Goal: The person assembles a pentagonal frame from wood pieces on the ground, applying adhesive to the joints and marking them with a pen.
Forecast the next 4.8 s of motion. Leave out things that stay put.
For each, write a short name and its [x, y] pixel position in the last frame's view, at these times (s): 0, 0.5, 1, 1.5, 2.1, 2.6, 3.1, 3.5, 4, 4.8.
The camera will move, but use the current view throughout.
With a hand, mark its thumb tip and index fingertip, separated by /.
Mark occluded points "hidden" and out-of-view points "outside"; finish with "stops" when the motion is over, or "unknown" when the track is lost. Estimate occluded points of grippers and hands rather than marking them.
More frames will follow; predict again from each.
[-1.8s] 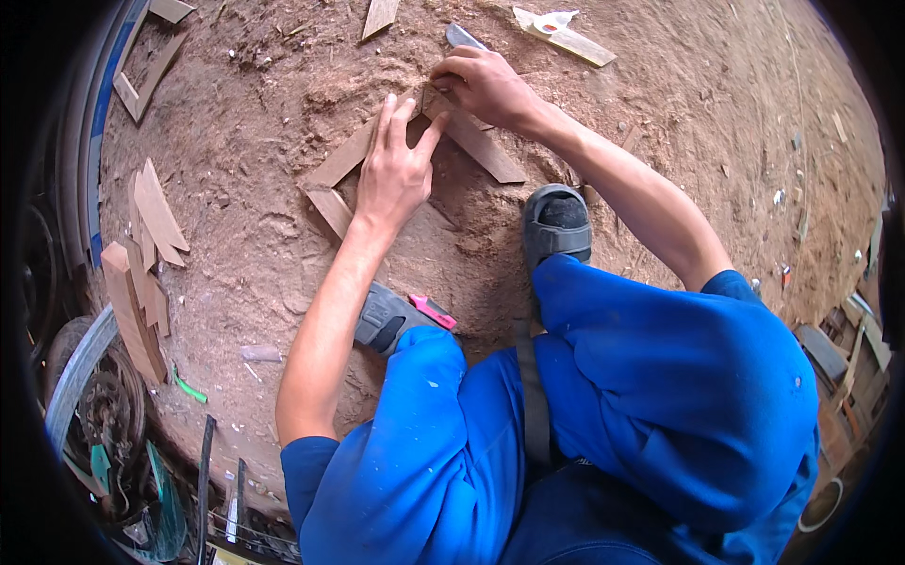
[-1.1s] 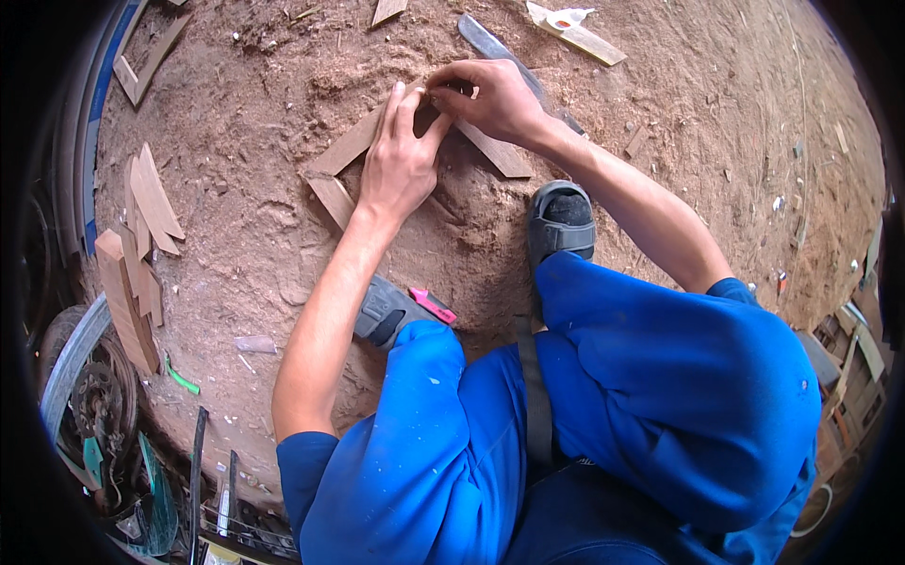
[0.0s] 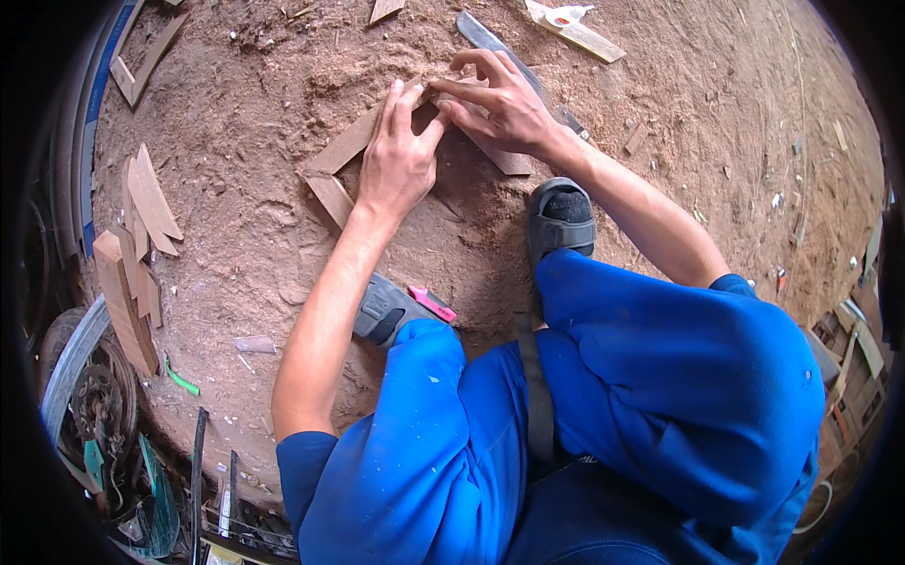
small white glue bottle: [566, 16] [566, 16] [566, 16] [566, 16] [566, 16] [566, 16] [566, 16] [573, 16] [481, 85] [469, 83]
left hand: [420, 136]/[437, 118] [416, 141]/[449, 105] [414, 141]/[454, 103] [420, 134]/[456, 105] [413, 142]/[436, 116] [413, 142]/[434, 118] [418, 137]/[458, 105] stops
right hand: [447, 112]/[432, 90] [455, 94]/[447, 68] [452, 74]/[446, 64] [435, 88]/[427, 73] [444, 112]/[430, 89] [442, 110]/[424, 82] [559, 45]/[585, 41] [553, 19]/[569, 6] [476, 102]/[468, 66] [469, 94]/[459, 71]

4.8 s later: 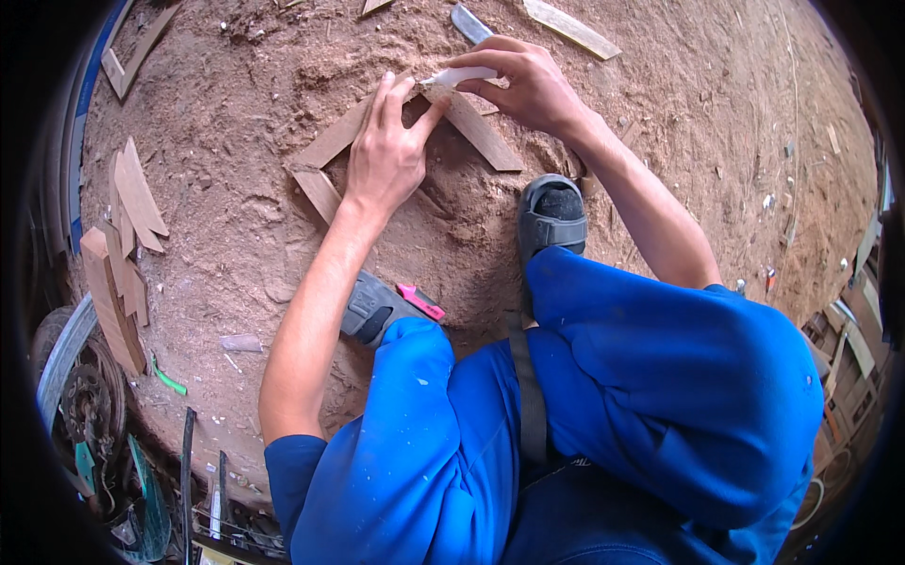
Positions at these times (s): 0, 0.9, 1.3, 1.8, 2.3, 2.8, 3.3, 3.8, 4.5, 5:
right hand: [461, 88]/[450, 65] [461, 86]/[451, 67] [464, 84]/[454, 67] [465, 81]/[454, 65] [464, 79]/[454, 60] [464, 80]/[455, 63] [465, 77]/[453, 60] [465, 75]/[455, 57] stops

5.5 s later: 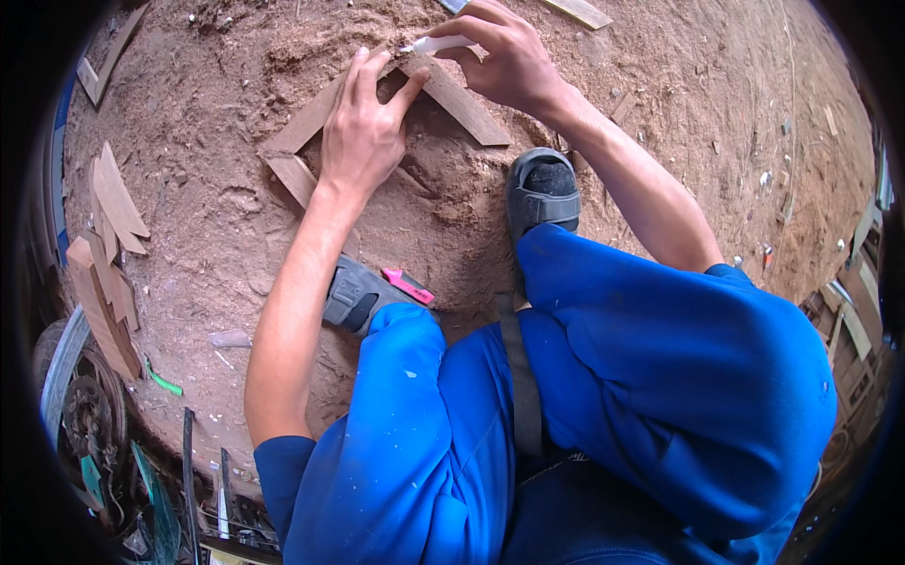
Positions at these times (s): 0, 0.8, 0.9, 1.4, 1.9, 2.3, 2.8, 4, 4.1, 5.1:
small white glue bottle: [441, 44] [437, 57] [437, 55] [435, 58] [441, 43] [441, 38] [441, 36] [455, 43] [460, 41] [553, 26]
right hand: [445, 53]/[433, 32] [439, 63]/[429, 44] [439, 63]/[428, 45] [439, 63]/[429, 46] [444, 47]/[432, 31] [441, 44]/[430, 27] [444, 41]/[431, 24] [454, 52]/[457, 25] [459, 48]/[463, 24] [538, 39]/[556, 26]

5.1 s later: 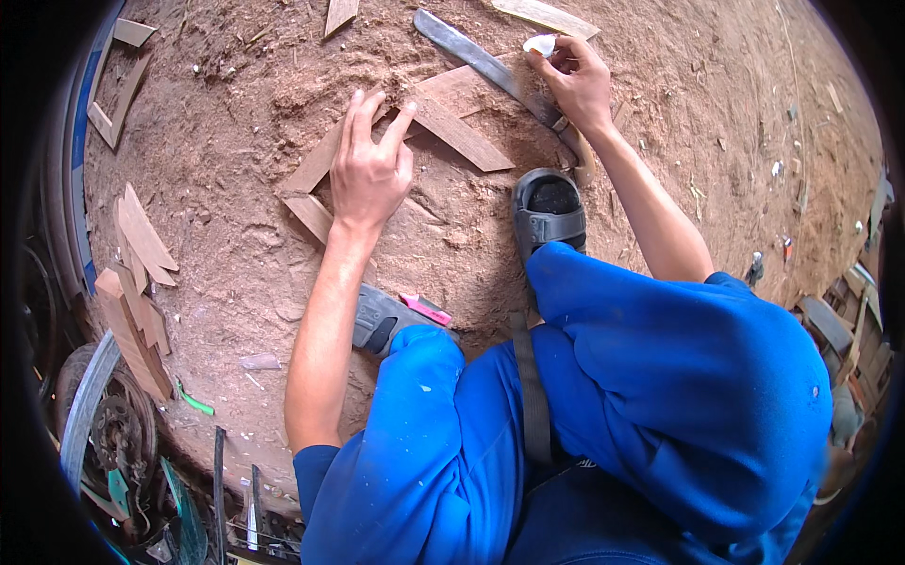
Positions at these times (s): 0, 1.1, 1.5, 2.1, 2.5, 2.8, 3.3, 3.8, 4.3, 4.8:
three-piece mitred wooden frame: [327, 154] [326, 152] [326, 151] [328, 153] [322, 156] [318, 159] [314, 159] [309, 161] [307, 151] [308, 116]
small white glue bottle: [540, 45] [547, 3] stops
left hand: [392, 141]/[412, 107] [390, 140]/[410, 104] [389, 139]/[410, 104] [391, 139]/[410, 104] [381, 126]/[376, 96] [376, 112]/[365, 80] [374, 115]/[362, 83] [372, 114]/[358, 75] [357, 107]/[336, 67] [339, 84]/[304, 56]
right hand: [530, 58]/[547, 42] [542, 13]/[553, 7] [540, 18]/[552, 12] [541, 38]/[564, 24] [428, 134]/[438, 96] [429, 131]/[434, 98] [428, 132]/[431, 96] [423, 125]/[424, 89] [407, 125]/[410, 81] [441, 108]/[454, 55]

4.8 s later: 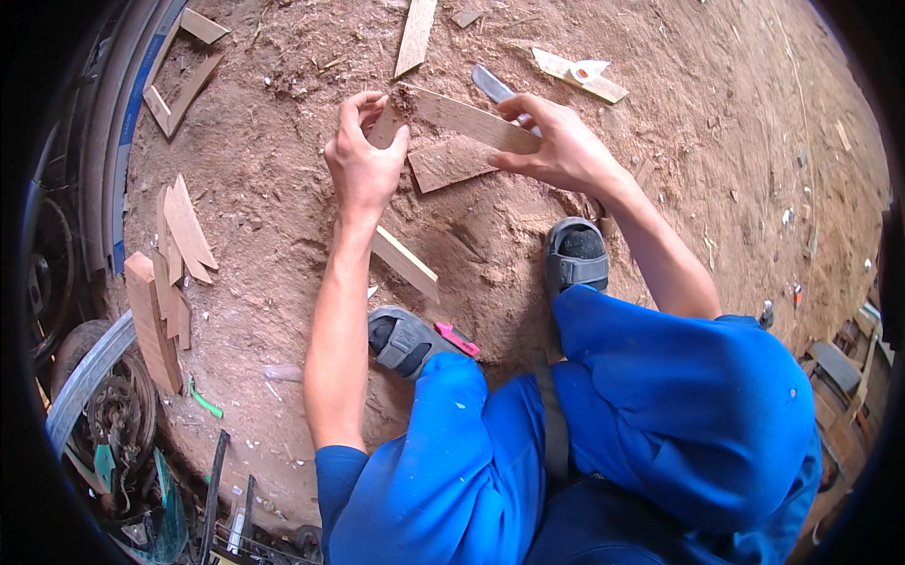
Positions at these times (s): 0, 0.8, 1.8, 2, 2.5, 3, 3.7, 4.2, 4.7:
three-piece mitred wooden frame: [375, 148] [410, 167] [426, 232] [435, 211] [449, 217] stops
left hand: [403, 124]/[375, 93] [434, 146]/[392, 116] [458, 211]/[409, 152] [467, 211]/[431, 156] [475, 213]/[450, 165] [478, 214]/[453, 167] unknown
right hand: [493, 157]/[504, 111] [546, 155]/[544, 109] [525, 187]/[511, 174] [551, 143]/[532, 130] [539, 199]/[505, 172] [534, 209]/[504, 169] [527, 216]/[505, 178] [522, 215]/[497, 160] [519, 182]/[506, 155]

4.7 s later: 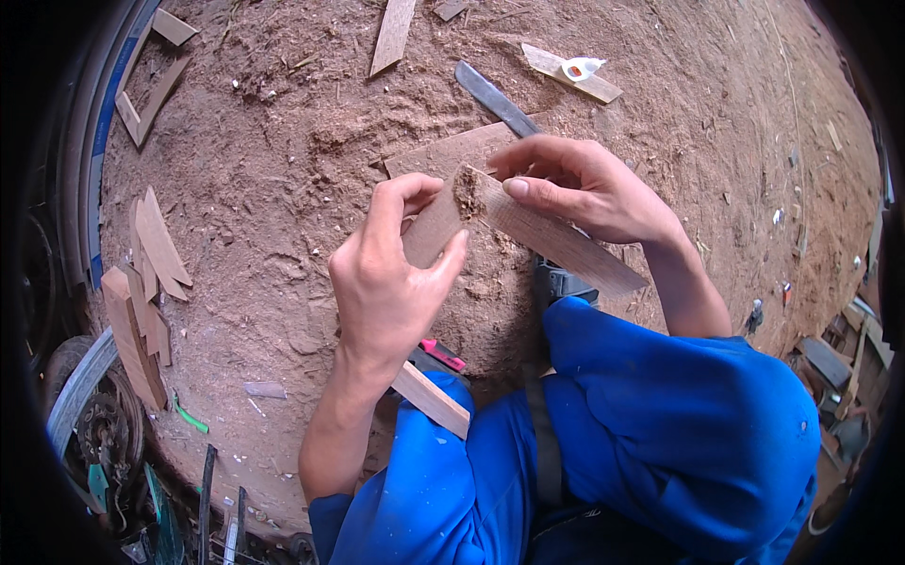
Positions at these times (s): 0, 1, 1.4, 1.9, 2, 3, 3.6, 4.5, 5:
three-piece mitred wooden frame: [427, 237] [435, 205] [418, 250] [365, 239] [384, 235] [365, 220] [370, 245] [387, 261] [415, 242]
left hand: [458, 233]/[431, 183] [446, 222]/[425, 208] [466, 266]/[408, 305] [455, 296]/[393, 362] [462, 290]/[399, 351] [449, 282]/[424, 336] [447, 283]/[449, 323] [455, 262]/[474, 248] [478, 237]/[485, 217]
right hand: [511, 195]/[495, 162] [523, 207]/[506, 178] [556, 318]/[523, 252] [569, 390]/[513, 367] [572, 389]/[515, 370] [539, 363]/[487, 360] [539, 326]/[505, 290] [516, 181]/[502, 175] [515, 176]/[503, 166]

